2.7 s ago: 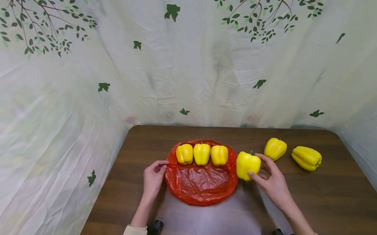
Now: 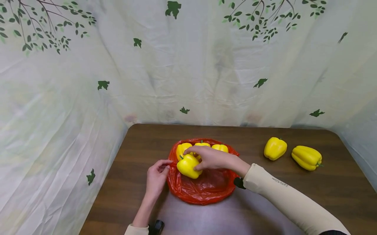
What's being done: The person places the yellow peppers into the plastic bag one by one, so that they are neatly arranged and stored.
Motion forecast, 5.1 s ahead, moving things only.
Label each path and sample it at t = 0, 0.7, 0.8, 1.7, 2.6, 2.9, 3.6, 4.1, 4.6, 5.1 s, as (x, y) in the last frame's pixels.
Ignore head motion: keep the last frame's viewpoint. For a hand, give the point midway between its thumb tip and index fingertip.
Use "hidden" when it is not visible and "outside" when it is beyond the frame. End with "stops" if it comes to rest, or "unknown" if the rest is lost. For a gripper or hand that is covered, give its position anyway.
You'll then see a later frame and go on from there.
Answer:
yellow bell pepper: (189, 166) (186, 172) (186, 173) (182, 175) stops
right hand: (183, 162) (180, 169) (180, 169) (179, 170) (181, 167) (188, 166) (213, 165) (233, 171) (253, 171) (283, 166)

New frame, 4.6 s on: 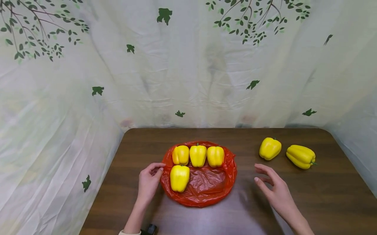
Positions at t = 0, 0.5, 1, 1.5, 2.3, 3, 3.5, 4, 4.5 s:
yellow bell pepper: (300, 157) (300, 157) (300, 157) (300, 156) (299, 155) (298, 157) (300, 162) (295, 160) (279, 157)
right hand: (249, 171) (277, 165) (295, 162) (302, 155) (303, 153) (302, 152) (303, 156) (298, 155) (278, 153)

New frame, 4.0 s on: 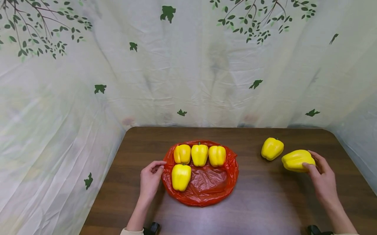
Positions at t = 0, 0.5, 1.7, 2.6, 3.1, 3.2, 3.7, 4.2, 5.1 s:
yellow bell pepper: (298, 161) (282, 158) (250, 156) (226, 162) (218, 166) (216, 166) (209, 169) (204, 174) (199, 178)
right hand: (301, 156) (280, 154) (247, 153) (223, 157) (213, 162) (211, 162) (203, 165) (198, 170) (194, 172)

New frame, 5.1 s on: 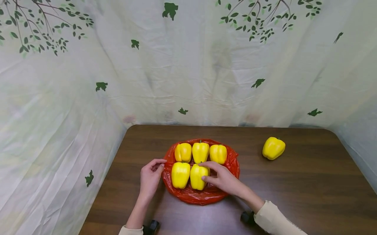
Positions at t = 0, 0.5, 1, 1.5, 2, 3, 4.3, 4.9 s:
yellow bell pepper: (273, 148) (273, 148) (273, 148) (273, 148) (273, 148) (274, 148) (270, 154) (258, 154)
right hand: (195, 171) (197, 170) (212, 170) (241, 167) (268, 159) (275, 142) (269, 149) (257, 149)

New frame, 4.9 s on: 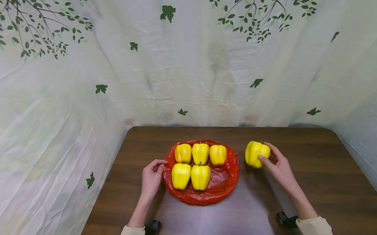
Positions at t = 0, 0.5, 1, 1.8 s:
yellow bell pepper: (257, 154) (243, 156) (231, 162) (219, 176)
right hand: (257, 149) (242, 151) (228, 157) (214, 174)

